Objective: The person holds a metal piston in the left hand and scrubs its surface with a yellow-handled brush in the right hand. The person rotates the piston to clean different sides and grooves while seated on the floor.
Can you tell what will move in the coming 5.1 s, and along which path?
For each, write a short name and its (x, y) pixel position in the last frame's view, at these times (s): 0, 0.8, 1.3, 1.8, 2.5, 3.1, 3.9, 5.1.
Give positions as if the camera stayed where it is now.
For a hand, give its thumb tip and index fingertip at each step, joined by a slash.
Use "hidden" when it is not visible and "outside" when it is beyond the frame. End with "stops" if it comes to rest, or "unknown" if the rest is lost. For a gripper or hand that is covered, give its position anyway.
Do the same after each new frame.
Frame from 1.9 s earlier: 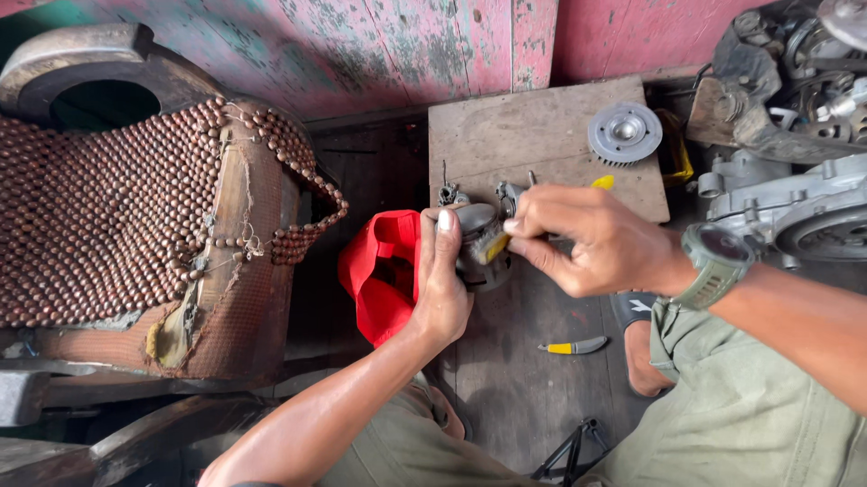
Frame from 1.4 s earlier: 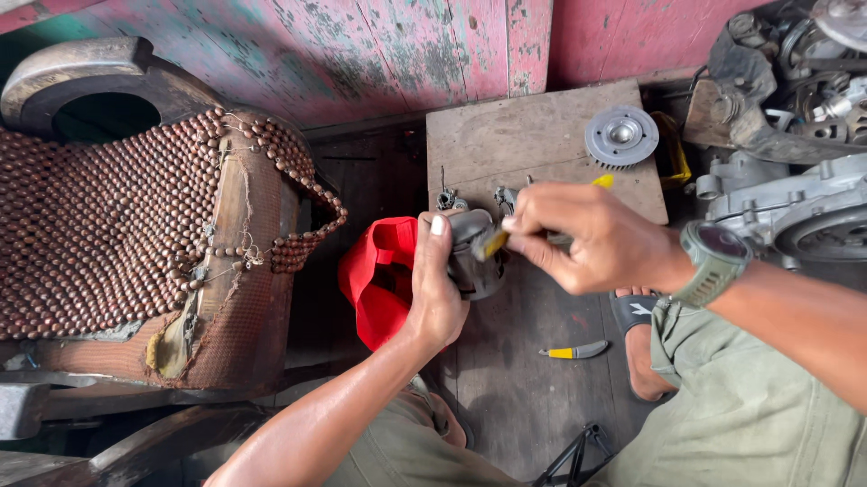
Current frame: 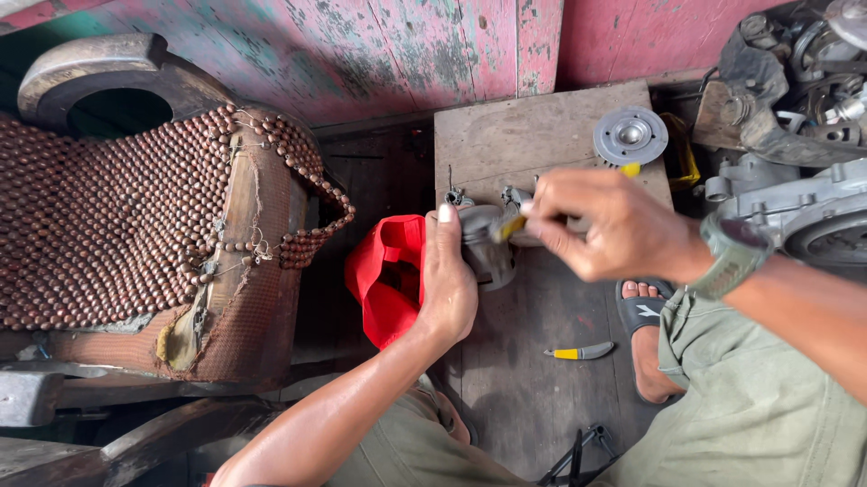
yellow-handled brush: (516, 225) (515, 226) (514, 232) (517, 226) (508, 235) (506, 236) (507, 228) (500, 233)
left hand: (444, 205)/(467, 227) (450, 204)/(490, 203) (441, 210)/(487, 208) (438, 210)/(484, 211) (437, 208)/(485, 210) (443, 208)/(487, 205) (434, 201)/(479, 196) (444, 200)/(485, 208)
right hand: (529, 218)/(551, 233) (527, 221)/(550, 233) (526, 225)/(551, 244) (529, 220)/(551, 233) (522, 228)/(543, 240) (521, 228)/(543, 241) (521, 218)/(545, 237) (511, 228)/(533, 244)

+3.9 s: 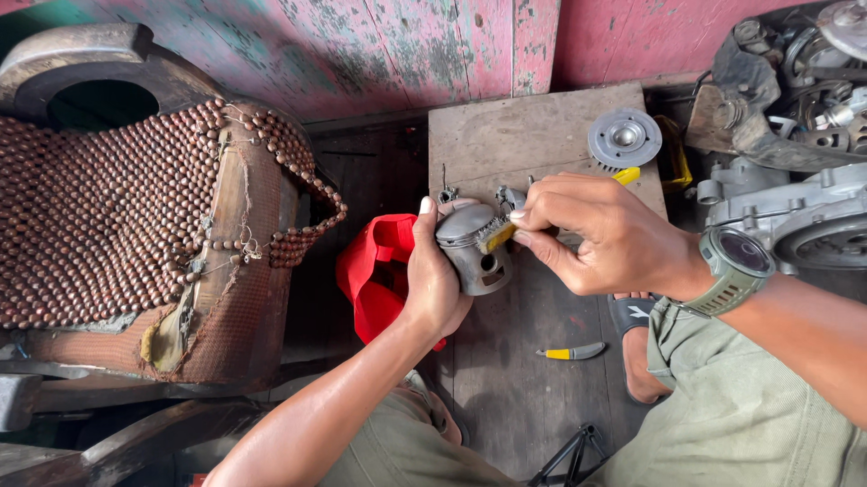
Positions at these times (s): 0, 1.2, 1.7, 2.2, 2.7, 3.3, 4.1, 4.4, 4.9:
left hand: (429, 204)/(474, 199) (439, 203)/(480, 211) (440, 205)/(479, 217) (439, 196)/(488, 213) (437, 203)/(474, 215) stops

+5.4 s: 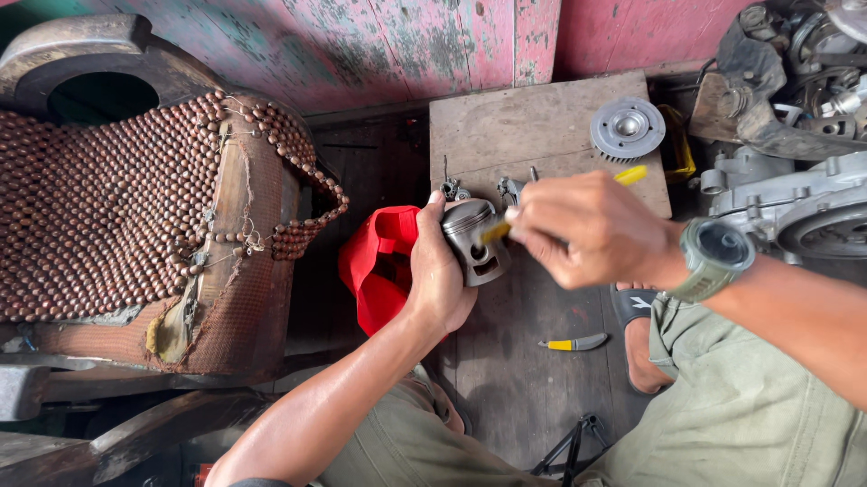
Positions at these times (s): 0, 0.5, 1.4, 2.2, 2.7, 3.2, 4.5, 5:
yellow-handled brush: (500, 230) (498, 237) (504, 232) (493, 243) (510, 223) (489, 246) (494, 241) (504, 233)
left hand: (439, 197)/(475, 208) (442, 194)/(476, 209) (433, 188)/(474, 194) (447, 191)/(484, 205) (422, 184)/(464, 200) (453, 189)/(489, 205) (445, 186)/(487, 207) (417, 182)/(479, 195)

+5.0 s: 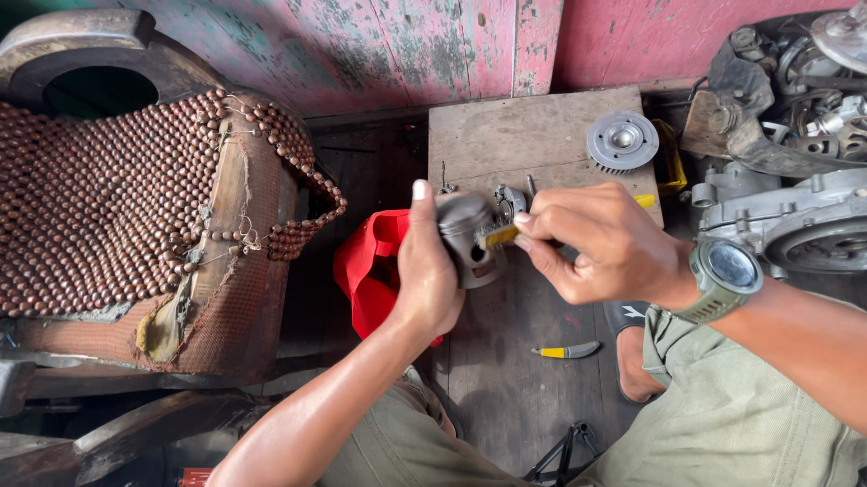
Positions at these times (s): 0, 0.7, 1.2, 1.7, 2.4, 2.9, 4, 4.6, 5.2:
yellow-handled brush: (507, 234) (500, 245) (506, 235) (495, 251) (497, 252) (500, 244) (503, 238) (496, 247) (498, 243)
left hand: (421, 183)/(481, 197) (433, 189)/(480, 204) (412, 182)/(467, 197) (457, 186)/(501, 210) (445, 184)/(495, 203) (428, 186)/(479, 204) (432, 183)/(484, 203) (443, 190)/(488, 211) (430, 184)/(481, 203)
right hand: (520, 230)/(539, 247) (514, 239)/(532, 254) (523, 229)/(544, 247) (513, 244)/(535, 263) (512, 246)/(533, 263) (519, 238)/(535, 257) (519, 234)/(537, 251) (514, 241)/(534, 259) (515, 233)/(533, 255)

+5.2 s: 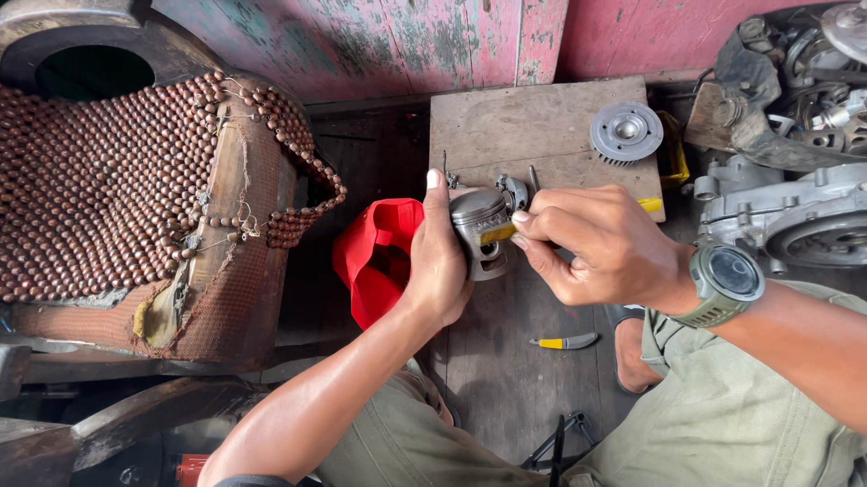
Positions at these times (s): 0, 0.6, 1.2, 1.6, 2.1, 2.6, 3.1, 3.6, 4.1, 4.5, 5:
metal piston: (481, 234) (478, 220) (491, 218) (497, 223) (499, 227) (504, 232) (504, 233) (501, 233) stops
yellow-handled brush: (503, 233) (544, 174) (526, 191) (517, 220) (516, 223) (521, 219) (522, 219) (521, 223) (515, 236) (517, 227) (520, 220)
left hand: (434, 173)/(486, 194) (430, 174)/(496, 178) (441, 168)/(510, 180) (452, 174)/(503, 191) (459, 175)/(510, 206) (474, 180)/(501, 210) (467, 177)/(513, 214) (464, 179)/(522, 197) (465, 179)/(511, 193) (457, 177)/(517, 194) (459, 179)/(520, 198)
right hand: (520, 223)/(538, 246) (562, 178)/(572, 169) (539, 191)/(562, 194) (541, 198)/(545, 212) (523, 206)/(553, 217) (525, 204)/(567, 217) (533, 196)/(558, 209) (529, 207)/(554, 217) (524, 216)/(552, 231) (522, 211)/(553, 222) (525, 205)/(554, 215)

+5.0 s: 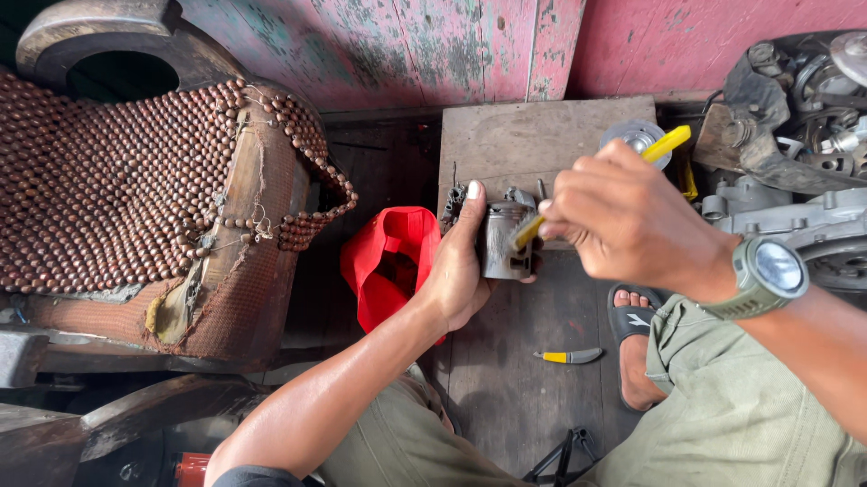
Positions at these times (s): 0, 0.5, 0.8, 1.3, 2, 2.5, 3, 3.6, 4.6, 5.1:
yellow-handled brush: (532, 229) (528, 243) (530, 233) (518, 257) (524, 234) (526, 231) (520, 242) (516, 242) (524, 229) (525, 231)
right hand: (539, 214)/(567, 225) (542, 225)/(555, 236) (541, 216)/(560, 228) (524, 247)/(538, 247) (529, 224)/(556, 230) (531, 221)/(556, 229) (529, 232)/(548, 237) (525, 231)/(542, 239) (532, 220)/(559, 226) (535, 220)/(562, 231)

